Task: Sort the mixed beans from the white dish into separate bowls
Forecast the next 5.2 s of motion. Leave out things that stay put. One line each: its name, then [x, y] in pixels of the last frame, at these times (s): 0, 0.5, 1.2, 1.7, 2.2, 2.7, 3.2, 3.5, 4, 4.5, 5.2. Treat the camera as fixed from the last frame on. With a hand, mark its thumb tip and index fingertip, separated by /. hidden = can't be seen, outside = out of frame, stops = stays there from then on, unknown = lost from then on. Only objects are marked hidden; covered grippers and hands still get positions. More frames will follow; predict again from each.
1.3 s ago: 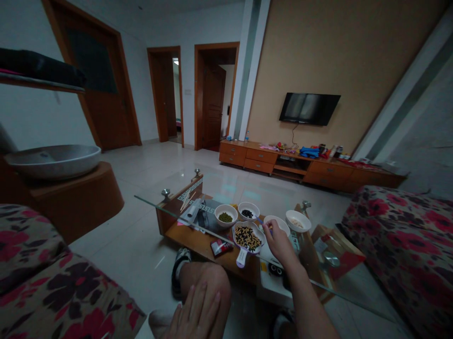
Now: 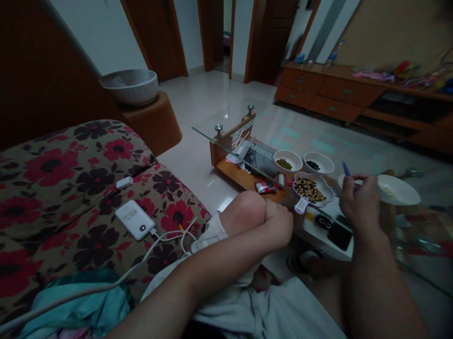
purple tweezers: [348, 172] [344, 188] [327, 195] [317, 187] [310, 189] [309, 190] [308, 190] [308, 190] [308, 190] [308, 190] [311, 189]
right hand: [346, 179]/[352, 176] [341, 190]/[343, 190] [327, 196]/[327, 197] [318, 189]/[317, 190] [311, 190]/[311, 193] stops

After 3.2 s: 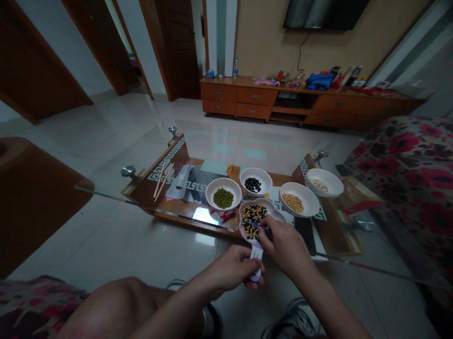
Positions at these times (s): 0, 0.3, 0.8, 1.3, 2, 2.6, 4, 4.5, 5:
purple tweezers: [258, 225] [258, 225] [258, 225] [258, 224] [261, 223] [309, 205] [276, 220] [270, 222] [269, 231]
left hand: [263, 262]/[265, 273] [265, 260]/[263, 272] [265, 259]/[257, 267] [266, 262]/[257, 263] [267, 261]/[254, 261] [265, 280]/[259, 283] [261, 276]/[264, 288] stops
right hand: [262, 228]/[262, 229] [261, 228]/[261, 229] [261, 228]/[260, 228] [262, 228]/[261, 228] [264, 226]/[262, 226] [309, 209]/[313, 209] [277, 222]/[278, 222] [273, 226]/[273, 225] [272, 233]/[273, 233]

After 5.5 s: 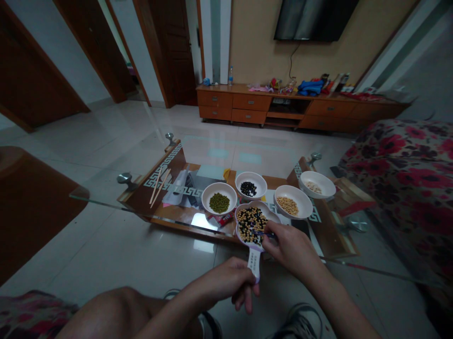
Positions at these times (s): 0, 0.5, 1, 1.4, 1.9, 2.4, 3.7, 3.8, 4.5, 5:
purple tweezers: [263, 234] [263, 233] [267, 220] [252, 211] [261, 209] [260, 225] [251, 224] stops
right hand: [267, 236]/[268, 237] [268, 236]/[268, 237] [268, 225]/[267, 224] [251, 211]/[251, 211] [262, 212]/[263, 212] [261, 225]/[263, 225] [254, 226]/[255, 228] stops

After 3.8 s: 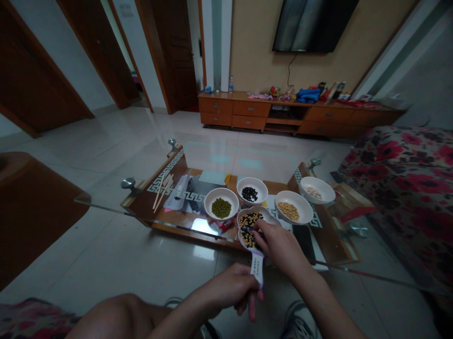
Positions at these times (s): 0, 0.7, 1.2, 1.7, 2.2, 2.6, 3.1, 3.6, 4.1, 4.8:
purple tweezers: [253, 230] [255, 229] [255, 230] [254, 229] [255, 229] [252, 218] [250, 218] [261, 226] [257, 234] [254, 232]
right hand: [256, 232]/[257, 234] [256, 230]/[257, 232] [258, 231]/[259, 234] [257, 231]/[257, 233] [256, 229]/[257, 232] [252, 221]/[250, 220] [250, 220]/[249, 219] [263, 228]/[265, 229] [260, 234]/[261, 235] [257, 234]/[258, 234]

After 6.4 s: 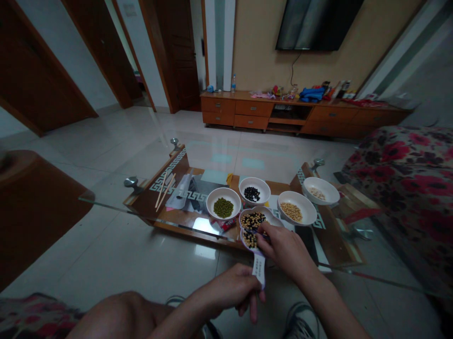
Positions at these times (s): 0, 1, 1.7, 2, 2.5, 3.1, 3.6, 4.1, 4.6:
purple tweezers: [258, 233] [253, 217] [261, 230] [259, 237] [259, 237] [259, 237] [260, 237] [260, 236] [254, 221]
right hand: [261, 235]/[261, 237] [251, 218]/[251, 218] [264, 232]/[267, 232] [263, 238]/[266, 238] [263, 238]/[264, 239] [263, 238]/[265, 239] [263, 238]/[264, 239] [263, 236]/[263, 236] [255, 221]/[255, 221]

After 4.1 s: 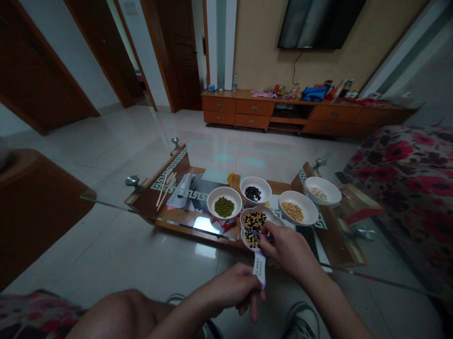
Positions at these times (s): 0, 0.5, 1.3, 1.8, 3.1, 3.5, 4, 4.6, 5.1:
purple tweezers: [260, 235] [255, 220] [267, 222] [268, 236] [267, 235] [263, 225] [249, 216] [271, 220] [276, 230]
right hand: [264, 235]/[264, 235] [256, 221]/[256, 220] [266, 223]/[269, 223] [271, 237]/[273, 238] [270, 236]/[272, 237] [263, 227]/[265, 227] [249, 217]/[250, 217] [270, 221]/[272, 221] [278, 231]/[280, 233]

